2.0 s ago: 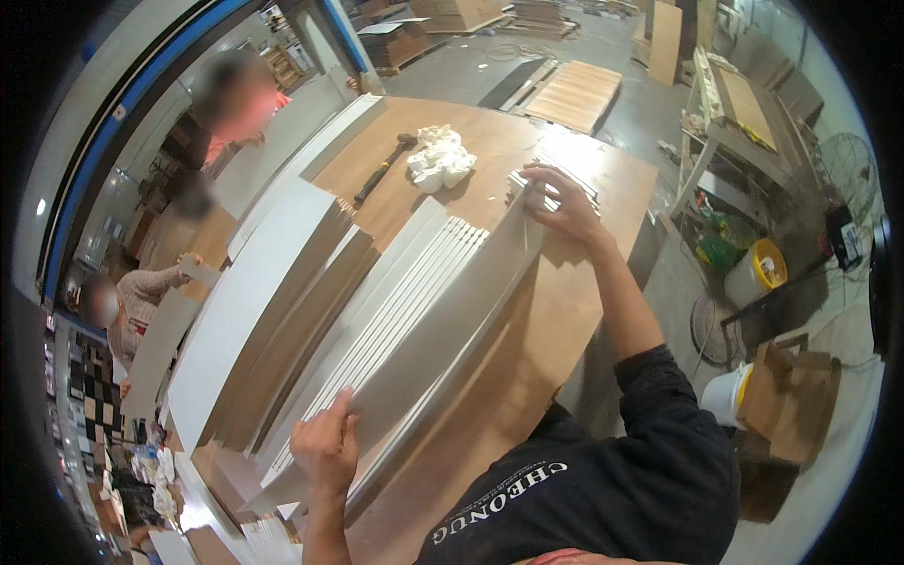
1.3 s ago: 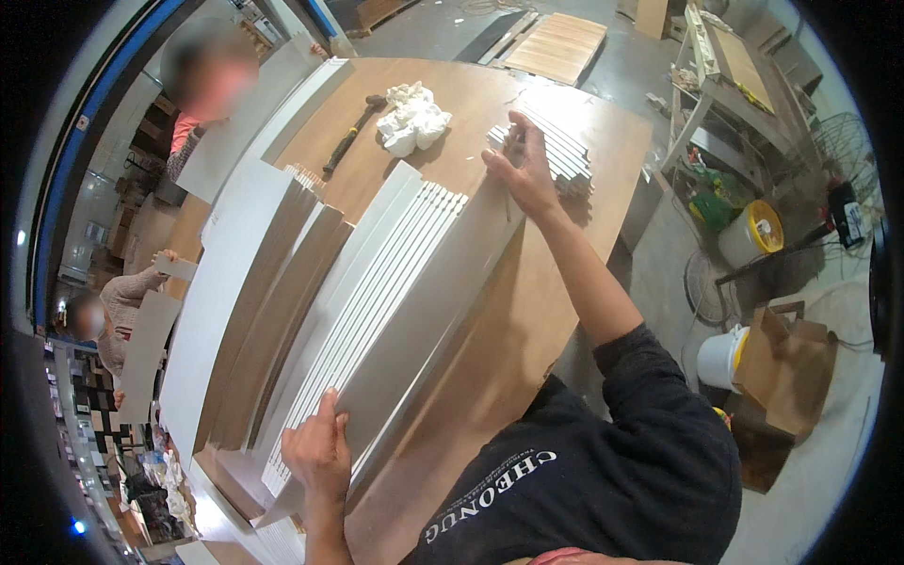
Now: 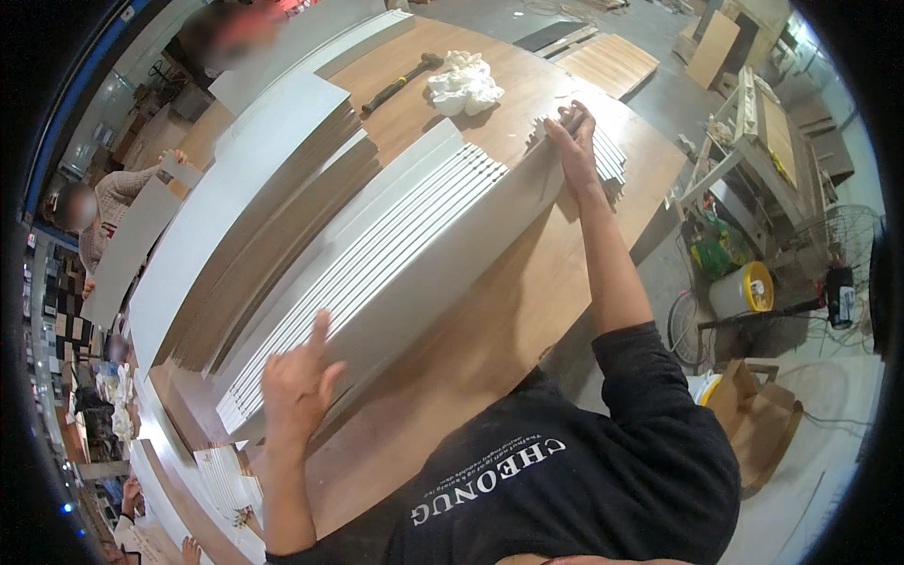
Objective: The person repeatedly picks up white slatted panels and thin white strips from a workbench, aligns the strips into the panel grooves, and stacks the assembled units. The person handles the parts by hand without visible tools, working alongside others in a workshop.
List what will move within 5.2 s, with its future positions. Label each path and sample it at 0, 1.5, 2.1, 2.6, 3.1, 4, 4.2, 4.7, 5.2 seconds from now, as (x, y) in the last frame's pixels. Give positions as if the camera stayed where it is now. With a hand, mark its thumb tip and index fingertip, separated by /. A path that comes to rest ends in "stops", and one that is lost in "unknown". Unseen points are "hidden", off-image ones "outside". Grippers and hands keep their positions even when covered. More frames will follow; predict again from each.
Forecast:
wide flat white panel: (438, 275) (403, 296) (405, 307) (397, 318) (395, 319) (395, 314) (401, 321) (420, 271) (444, 263)
short white tenoned rail: hidden hidden (255, 506) (255, 506) (255, 506) (255, 506) (255, 506) (255, 506) (248, 475)
short white tenoned rail: (557, 148) (563, 153) (568, 151) (574, 141) (581, 133) (568, 136) (557, 134) (558, 130) (580, 120)
left hand: (327, 368)/(318, 317) (281, 403)/(266, 368) (293, 417)/(280, 390) (295, 412)/(278, 387) (293, 416)/(279, 386) (305, 403)/(281, 400) (314, 393)/(282, 384) (254, 496)/(245, 511) (285, 479)/(265, 491)
right hand: (545, 121)/(572, 102) (562, 117)/(578, 103) (567, 114)/(583, 102) (576, 107)/(584, 99) (583, 105)/(587, 99) (564, 110)/(573, 103) (555, 101)/(561, 99) (557, 93)/(567, 90) (568, 75)/(570, 77)

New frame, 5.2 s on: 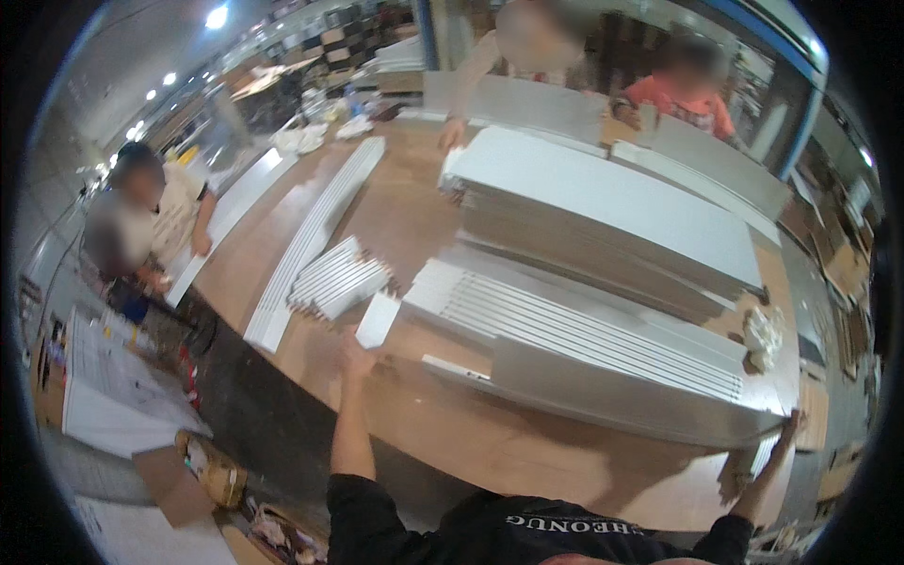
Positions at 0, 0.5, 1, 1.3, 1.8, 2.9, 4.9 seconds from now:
wide flat white panel: (621, 400) (613, 398) (611, 392) (615, 393) (609, 391) (589, 402) (642, 445)
long grooved white strip: (586, 415) (586, 415) (586, 415) (586, 415) (586, 415) (586, 415) (600, 442)
short white tenoned rail: (377, 319) (460, 317) (468, 312) (463, 320) (474, 332) (466, 341) (463, 410)
short white tenoned rail: (773, 428) (778, 414) (771, 416) (774, 418) (767, 417) hidden (756, 448)
left hand: (374, 351)/(346, 332) (486, 358)/(464, 311) (492, 346)/(469, 302) (494, 343)/(469, 295) (492, 349)/(470, 314) (472, 339)/(446, 319) (403, 402)/(413, 377)
right hand: (799, 398)/(797, 399) (803, 394)/(804, 395) (797, 396)/(803, 399) (795, 400)/(798, 403) (793, 396)/(798, 401) (798, 398)/(797, 401) (783, 446)/(788, 440)

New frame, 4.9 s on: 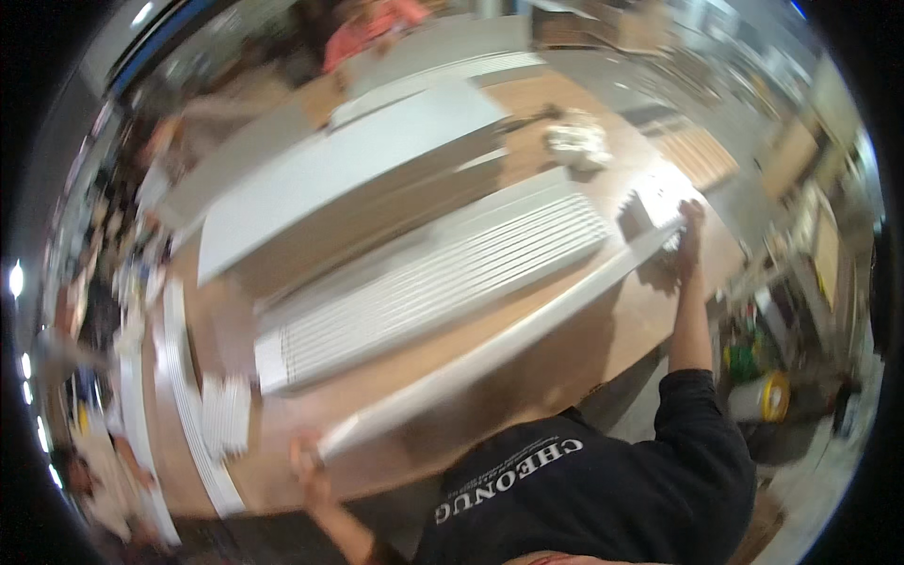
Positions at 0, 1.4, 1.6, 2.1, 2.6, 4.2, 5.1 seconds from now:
wide flat white panel: (523, 339) (541, 360) (531, 351) (527, 289) (530, 287) (560, 292) (487, 320)
long grooved white strip: (511, 353) (521, 350) (517, 363) (499, 335) (497, 329) (462, 338) (462, 338)
long grooved white strip: (459, 325) (484, 328) (480, 321) (525, 218) (575, 204) (579, 222) (402, 337)
short white tenoned rail: (332, 441) hidden hidden (323, 394) (323, 404) (377, 399) (319, 403)
short white tenoned rail: (667, 234) (678, 273) (669, 260) (651, 216) (650, 216) (678, 216) (653, 196)
left hand: (313, 463)/(308, 439) (434, 375)/(431, 334) (427, 367)/(429, 328) (402, 320)/(406, 244) (429, 297)/(443, 218) (437, 319)/(461, 234) (444, 317)/(431, 250)
right hand: (691, 212)/(693, 203) (698, 261)/(699, 253) (690, 239)/(694, 233) (653, 194)/(668, 190) (640, 193)/(662, 187) (718, 69)/(722, 57) (623, 128)/(622, 128)

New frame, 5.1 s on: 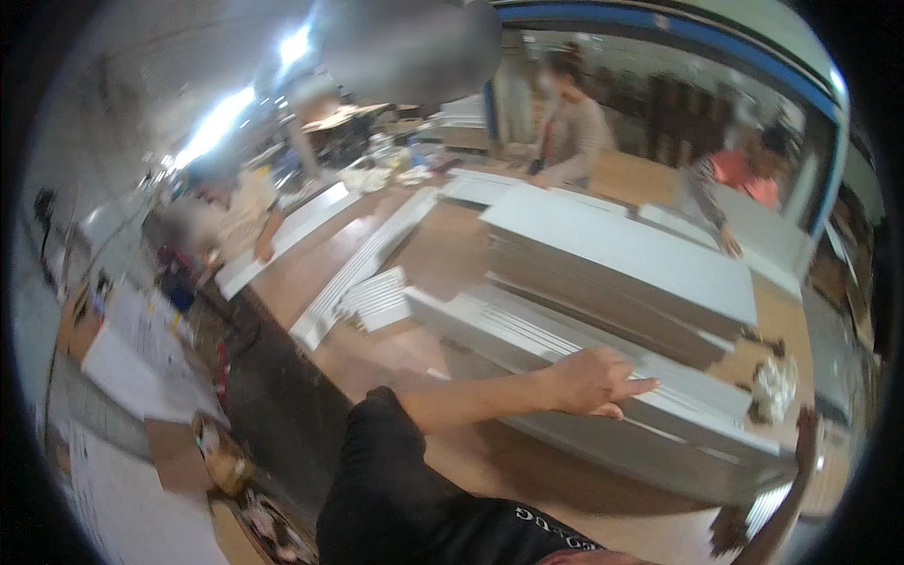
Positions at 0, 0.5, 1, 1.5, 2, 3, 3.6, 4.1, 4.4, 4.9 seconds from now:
wide flat white panel: (621, 445) (573, 422) (561, 416) (566, 412) (580, 428) (599, 428) (582, 424) (583, 428) (582, 428) (584, 419)
long grooved white strip: (593, 395) (589, 360) (553, 335) (560, 330) (568, 342) (590, 362) (583, 366) (577, 365) (572, 365) (579, 370)
short white tenoned rail: (473, 367) (482, 368) (481, 376) (477, 370) (477, 375) (486, 375) (484, 376) (490, 376) (487, 380) (482, 372)
short white tenoned rail: (777, 477) hidden hidden hidden hidden (755, 487) (753, 485) (747, 482) (747, 477) (758, 486)
left hand: (621, 413)/(661, 369) (462, 322)/(473, 322) (494, 337)/(494, 324) (496, 333)/(498, 322) (506, 353)/(494, 334) (438, 224)/(427, 226) (457, 341)/(442, 322) (477, 351)/(461, 338) (512, 242)/(510, 214) (445, 328)/(438, 316)
right hand: (808, 409)/(807, 408) (695, 426)/(704, 407) (605, 400)/(613, 358) (589, 373)/(597, 350) (589, 382)/(597, 359) (585, 387)/(603, 368) (578, 384)/(592, 369) (581, 381)/(589, 362) (578, 386)/(589, 364) (576, 387)/(586, 369)

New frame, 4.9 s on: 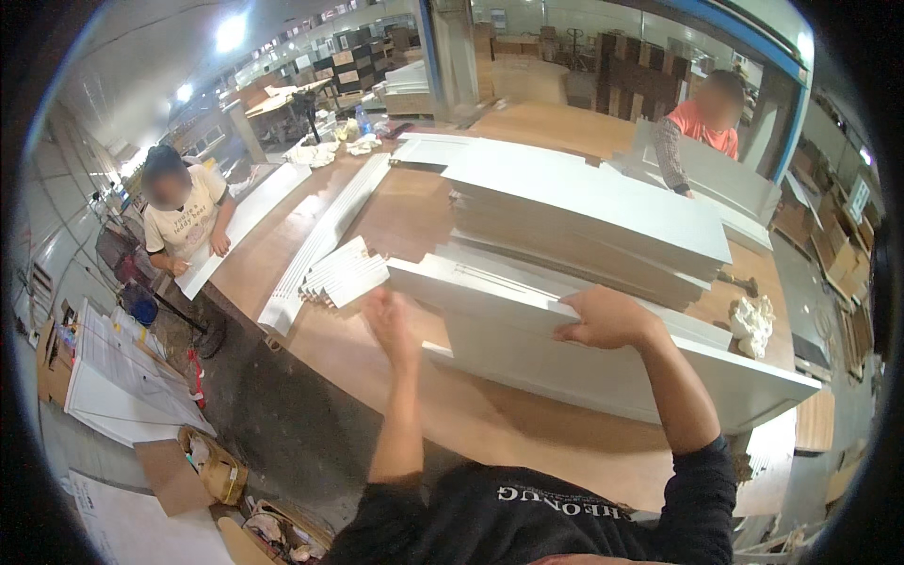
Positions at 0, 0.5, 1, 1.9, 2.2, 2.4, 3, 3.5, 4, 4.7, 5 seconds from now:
wide flat white panel: (572, 367) (562, 371) (593, 351) (613, 408) (579, 382) (556, 389) (554, 382) (559, 379) (571, 379) (587, 386) (581, 378)
long grooved white strip: (551, 388) (549, 390) (561, 395) (550, 404) (547, 407) (550, 411) (546, 404) (546, 404) (546, 404) (563, 403) (557, 404)
long grooved white strip: (558, 318) (545, 316) (634, 220) (715, 204) (652, 229) (556, 301) (543, 319) (559, 331) (583, 343) (599, 344) (591, 333)
short white tenoned rail: (459, 336) (453, 345) (489, 319) (495, 356) (469, 352) (474, 368) (479, 361) stops
short white tenoned rail: (759, 410) (754, 399) (682, 407) (637, 434) (620, 442) (647, 436) (709, 416) (742, 400) (752, 396) (758, 389) (771, 385)
left hand: (412, 297)/(403, 285) (466, 323)/(464, 313) (546, 282)/(499, 243) (599, 305)/(548, 234) (561, 308)/(521, 266) (513, 334)/(488, 311) (465, 185)/(444, 178) (512, 218)/(508, 186) (456, 269)/(445, 240) (483, 348)/(468, 323) (490, 344)/(477, 323)
right hand: (558, 336)/(564, 316) (551, 335)/(561, 320) (659, 294)/(653, 259) (701, 299)/(692, 214) (647, 312)/(641, 257) (572, 337)/(567, 303) (544, 346)/(548, 322) (534, 344)/(546, 328) (567, 355)/(577, 331) (607, 365)/(624, 345) (601, 348)/(615, 303)

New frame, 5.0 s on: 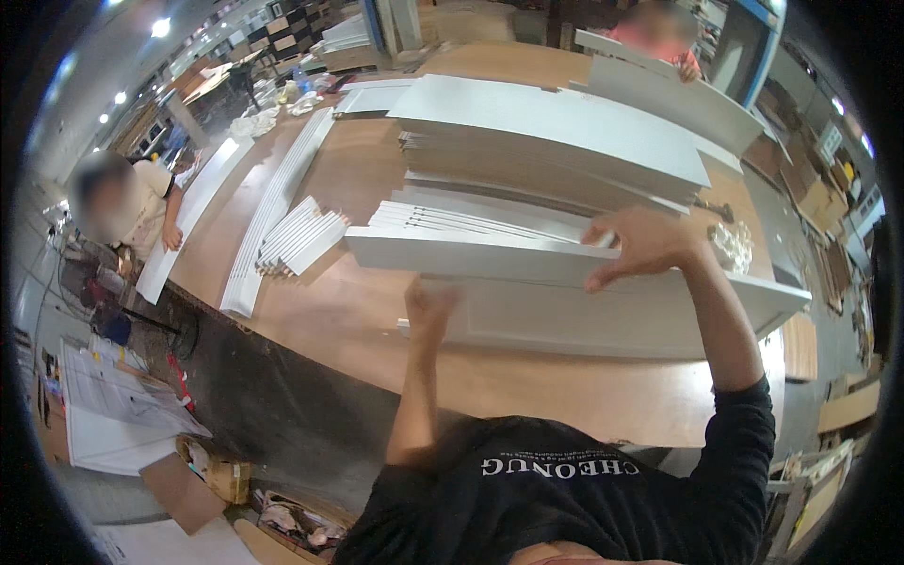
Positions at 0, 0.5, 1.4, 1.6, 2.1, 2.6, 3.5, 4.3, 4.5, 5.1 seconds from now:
wide flat white panel: (565, 314) (548, 320) (618, 325) (629, 287) (699, 109) (673, 144) (496, 325) (530, 320) (542, 314) (526, 314)
long grooved white strip: (544, 345) (533, 348) (595, 349) (623, 319) (598, 265) (513, 273) (476, 377) (481, 327) (494, 329) (506, 327)
long grooved white strip: (572, 264) (564, 273) (649, 271) (671, 205) hidden hidden (482, 232) (548, 143) (571, 119) (581, 117)
short white tenoned rail: (445, 304) (448, 303) (435, 293) (375, 194) outside outside (410, 321) (437, 301) (447, 300) (454, 299)
short white tenoned rail: (770, 314) (752, 329) (775, 333) (790, 328) (794, 394) (743, 399) hidden hidden hidden hidden
left hand: (461, 287)/(444, 267) (461, 281)/(444, 263) (455, 301)/(430, 278) (396, 213)/(359, 182) (455, 180)/(313, 141) (478, 197)/(433, 158) (425, 279)/(384, 249) (458, 272)/(421, 258) (451, 267)/(428, 260) (442, 266)/(430, 259)
right hand: (585, 279)/(593, 229) (405, 251)/(420, 186) (612, 288)/(606, 256) (660, 240)/(652, 184) (807, 205)/(811, 128) (814, 223)/(819, 145) (529, 285)/(519, 244) (585, 194)/(586, 174) (600, 182)/(601, 161) (613, 200)/(615, 172)

